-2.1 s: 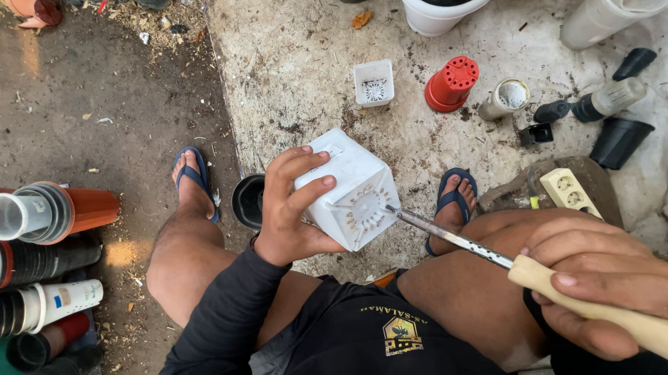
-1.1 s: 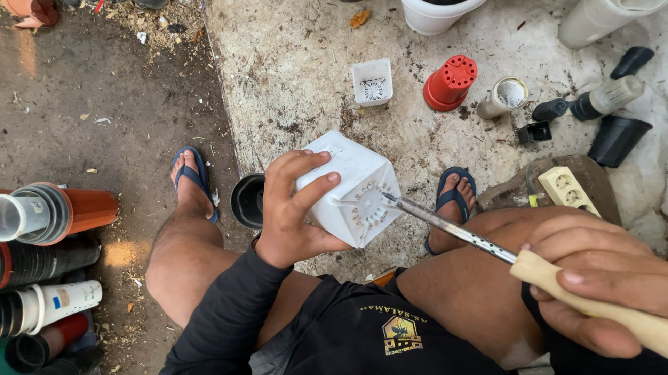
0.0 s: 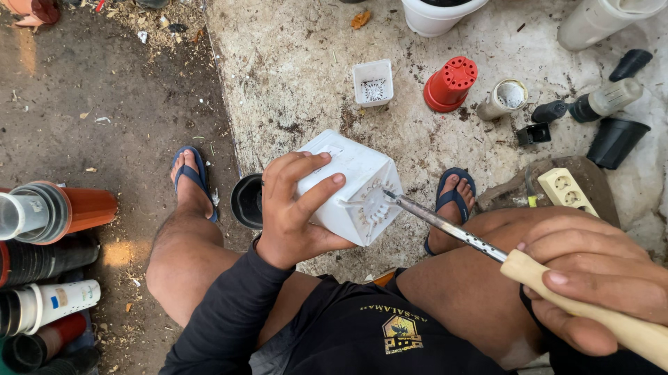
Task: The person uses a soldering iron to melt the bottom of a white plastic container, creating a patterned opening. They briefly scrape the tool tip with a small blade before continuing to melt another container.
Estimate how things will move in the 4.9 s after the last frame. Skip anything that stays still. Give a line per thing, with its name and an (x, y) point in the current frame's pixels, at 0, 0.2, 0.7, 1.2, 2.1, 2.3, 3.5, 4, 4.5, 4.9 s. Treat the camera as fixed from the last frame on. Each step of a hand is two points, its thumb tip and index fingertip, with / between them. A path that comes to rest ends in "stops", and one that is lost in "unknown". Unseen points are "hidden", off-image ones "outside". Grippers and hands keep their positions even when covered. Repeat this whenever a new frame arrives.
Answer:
soldering iron with wooden handle: (519, 267) (513, 264) (520, 267) (510, 266) (526, 274) (519, 272) (536, 277) (518, 274) (505, 269) (514, 271)
left hand: (370, 232)/(338, 178) (370, 234)/(341, 180) (369, 227)/(338, 179) (370, 230)/(341, 182) (369, 233)/(340, 182) (370, 231)/(339, 181) (367, 231)/(334, 185) (369, 228)/(340, 197) stops
right hand: (602, 362)/(567, 282) (596, 358)/(569, 283) (591, 359)/(557, 280) (578, 350)/(552, 276) (548, 339)/(551, 283) (544, 328)/(557, 279) (644, 371)/(572, 291) (603, 348)/(571, 280) (580, 337)/(549, 273) (605, 339)/(563, 276)

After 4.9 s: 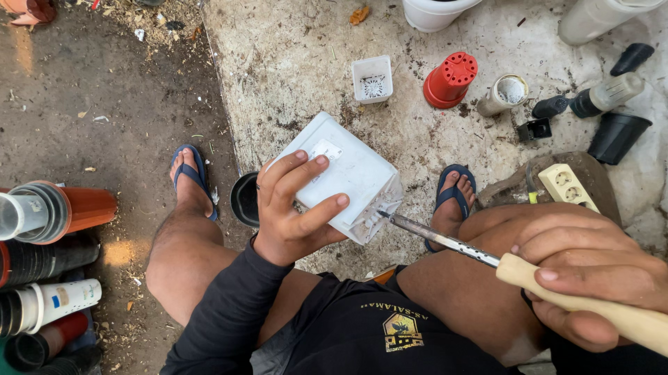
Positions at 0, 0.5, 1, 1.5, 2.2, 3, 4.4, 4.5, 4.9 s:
white square plastic pot: (342, 176) (343, 177) (344, 177) (358, 181) (360, 182) (362, 183) (366, 191) stops
soldering iron with wooden handle: (514, 270) (520, 274) (524, 278) (512, 283) (511, 283) (510, 287) (510, 280) (510, 279) (520, 276)
left hand: (366, 224)/(341, 199) (366, 224)/(343, 198) (368, 227)/(337, 195) (378, 235)/(334, 189) (376, 234)/(342, 190) (377, 234)/(348, 191) (374, 235)/(352, 182) stops
right hand: (606, 339)/(564, 275) (628, 355)/(568, 284) (631, 365)/(569, 287) (623, 365)/(568, 291) (621, 368)/(569, 295) (602, 369)/(562, 292) (581, 360)/(565, 285) (573, 353)/(564, 281) (588, 373)/(543, 292)

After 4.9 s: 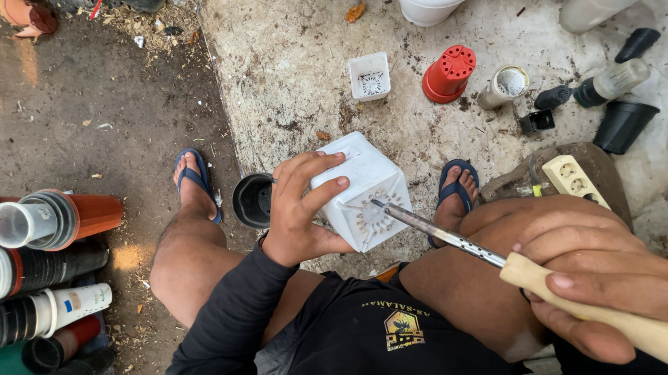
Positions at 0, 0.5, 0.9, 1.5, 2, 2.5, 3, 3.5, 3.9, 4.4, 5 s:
white square plastic pot: (360, 191) (360, 191) (358, 192) (358, 191) (358, 192) (358, 189) (353, 191) (349, 195) (342, 189) (343, 181) (324, 115)
soldering iron with wooden handle: (518, 270) (506, 274) (524, 274) (506, 269) (515, 270) (503, 263) (568, 242) (597, 223) (634, 207) (612, 174) (645, 157)
left hand: (371, 231)/(343, 179) (370, 233)/(344, 180) (369, 231)/(338, 177) (373, 235)/(342, 180) (371, 231)/(339, 179) (368, 229)/(338, 176) (368, 237)/(326, 171) (363, 239)/(324, 172) (358, 238)/(315, 172) (351, 242)/(317, 167) (334, 140)/(302, 98)
right hand: (588, 368)/(541, 286) (557, 346)/(555, 278) (551, 347)/(550, 285) (586, 353)/(560, 278) outside/(574, 289) (572, 342)/(551, 271) outside/(632, 244) outside/(649, 219) (662, 246)/(631, 257) (654, 236)/(641, 241) outside/(665, 256)

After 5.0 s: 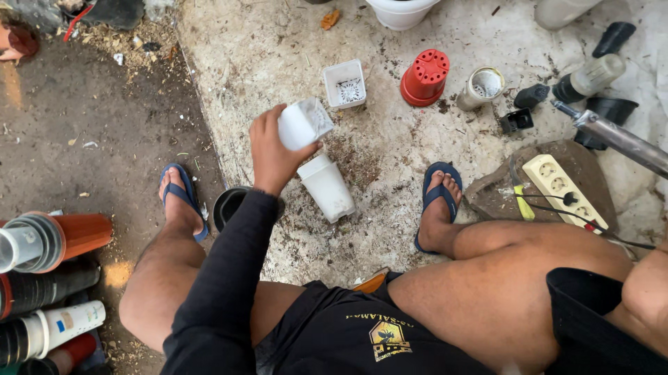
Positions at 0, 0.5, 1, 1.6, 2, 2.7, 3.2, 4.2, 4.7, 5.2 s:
white square plastic pot: (303, 124) (315, 79) (319, 89) (334, 89) (321, 91) (326, 96) stops
soldering iron with wooden handle: (631, 147) hidden hidden (646, 260) outside (522, 248) (516, 257) (441, 192) (443, 166) (414, 197)
small knife with yellow-green handle: (520, 194) (520, 194) (520, 194) (520, 194) (520, 194) (520, 194) (520, 194) (520, 194) (512, 181) (502, 196)
left hand: (317, 147)/(281, 107) (331, 88)/(340, 59) (340, 97)/(346, 72) (357, 92)/(348, 78) (346, 112)/(345, 61) (429, 218)/(433, 193) (464, 236)/(464, 229) (454, 184)/(455, 186) (453, 185)/(459, 186) (420, 214)/(424, 213)
right hand: outside/(655, 247) outside outside outside outside (531, 254)/(528, 247) (541, 263)/(526, 257) (483, 209)/(483, 200) (488, 196)/(499, 192) (496, 211)/(504, 201)

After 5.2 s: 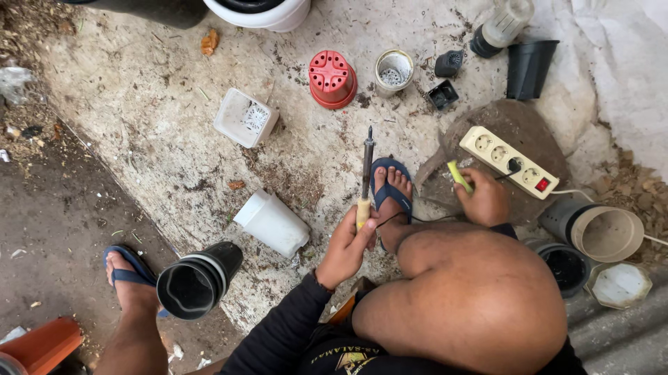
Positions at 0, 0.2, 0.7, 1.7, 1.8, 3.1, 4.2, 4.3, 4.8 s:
soldering iron with wooden handle: (363, 204) (358, 219) (341, 244) (342, 248) (340, 249) (341, 248) (343, 253) (344, 254) (344, 259)
small knife with yellow-green handle: (454, 169) (459, 155) (381, 183) (366, 184) (376, 169) (388, 159) (378, 175) (384, 167) (387, 157)
left hand: (373, 222)/(378, 217) (362, 234)/(370, 228) (342, 260)/(353, 253) (331, 258)/(356, 264) (329, 256)/(357, 263) (326, 248)/(347, 256) (327, 248)/(353, 273) (327, 249)/(353, 276) (328, 248)/(348, 279)
right hand: (454, 181)/(460, 168) (461, 169)/(460, 148) (417, 189)/(402, 170) (409, 187)/(392, 170) (415, 169)/(399, 152) (421, 163)/(409, 148) (412, 175)/(397, 164) (416, 170)/(401, 155) (419, 163)/(407, 150)

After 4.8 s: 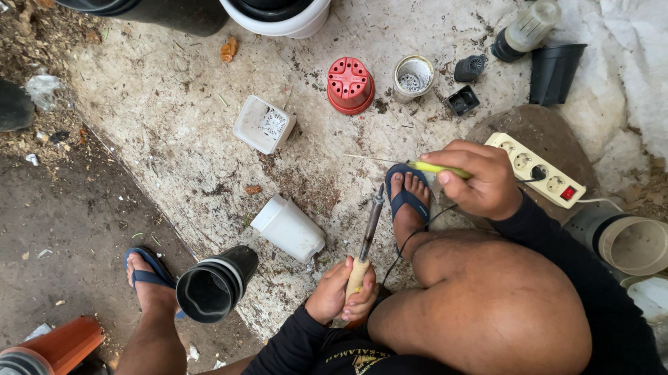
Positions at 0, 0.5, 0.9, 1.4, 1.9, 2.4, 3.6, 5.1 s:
soldering iron with wooden handle: (361, 264) (355, 263) (355, 264) (357, 262) (356, 257) (353, 248) (347, 241) (431, 147)
small knife with yellow-green handle: (417, 165) (416, 185) (415, 171) (418, 174) (432, 171) (466, 181) (479, 197) (468, 279)
left hand: (345, 253)/(365, 284) (349, 253)/(353, 290) (351, 255)/(352, 290) (350, 252)/(360, 287) (349, 250)/(361, 279) (339, 244)/(363, 266) (332, 240)/(356, 260) (450, 179)/(452, 154)
right hand: (442, 170)/(430, 157) (437, 185)/(422, 174) (442, 174)/(428, 161) (440, 182)/(429, 165) (440, 185)/(435, 174) (470, 186)/(470, 174) (479, 213)/(476, 194) (432, 201)/(445, 170)

